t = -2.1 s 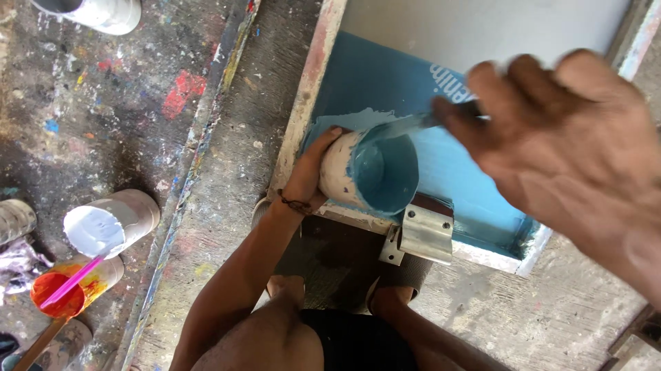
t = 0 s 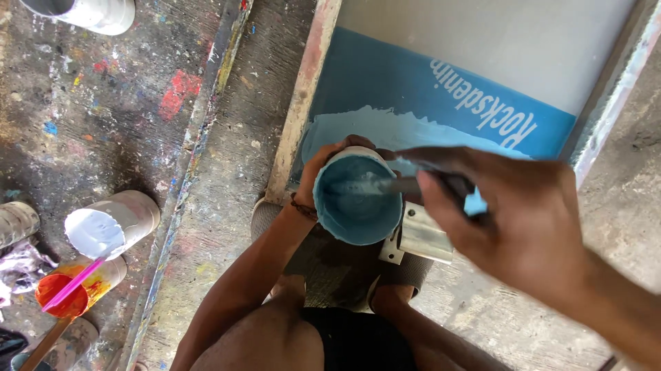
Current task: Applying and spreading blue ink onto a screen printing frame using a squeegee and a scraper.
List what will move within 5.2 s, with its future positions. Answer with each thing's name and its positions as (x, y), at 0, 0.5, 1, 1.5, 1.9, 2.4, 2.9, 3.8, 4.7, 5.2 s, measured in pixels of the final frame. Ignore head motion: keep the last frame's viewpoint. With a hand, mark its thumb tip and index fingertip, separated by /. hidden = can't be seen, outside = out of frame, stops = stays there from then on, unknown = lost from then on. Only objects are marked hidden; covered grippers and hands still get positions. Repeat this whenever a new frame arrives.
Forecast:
white cup of blue ink: (357, 195) (352, 189) (358, 174) (347, 146) (369, 186) (348, 191) (354, 189) (367, 140) (151, 88) (140, 86)
ink-coated spatula with dark handle: (398, 185) (362, 178) (361, 139) (396, 171) (386, 188) (403, 198) (370, 125) (361, 53) (66, 47) (60, 54)
small metal-handled squeegee: (426, 237) (426, 237) (426, 237) (426, 237) (426, 237) (426, 237) (426, 237) (426, 237) (426, 232) (428, 201)
left hand: (338, 144)/(371, 148) (339, 143)/(362, 148) (330, 135)/(351, 140) (301, 121)/(324, 109) (336, 143)/(363, 138) (325, 141)/(357, 136) (330, 144)/(364, 137) (287, 137)/(321, 107) (205, 113)/(133, 90) (179, 127)/(133, 104)
right hand: (430, 181)/(425, 162) (440, 149)/(468, 169) (459, 70)/(474, 136) (467, 185)/(477, 188) (432, 185)/(447, 191) (412, 209)/(410, 206) (405, 210)/(479, 32) (368, 188)/(450, 85) (413, 236)/(419, 191) (449, 218)/(446, 196)

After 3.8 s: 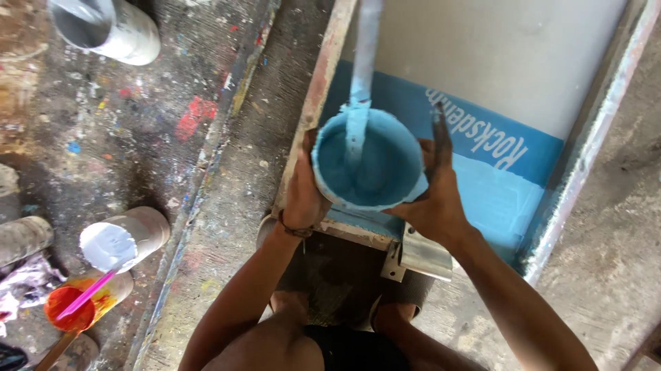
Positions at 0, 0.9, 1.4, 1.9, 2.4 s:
white cup of blue ink: (368, 160) (173, 113) (162, 111) (157, 119) (157, 119)
ink-coated spatula with dark handle: (362, 82) (103, 77) (95, 83) (92, 93) (92, 93)
small metal-handled squeegee: (426, 254) (427, 248) (429, 219) (352, 207) (238, 172)
left hand: (294, 156)/(326, 130) (219, 135)/(157, 115) (195, 149)/(154, 127) (324, 227)/(305, 187) (235, 179)/(219, 174)
right hand: (369, 204)/(442, 110) (414, 254)/(419, 210) (450, 238)/(447, 216) (380, 216)/(373, 187) (376, 189)/(376, 168)

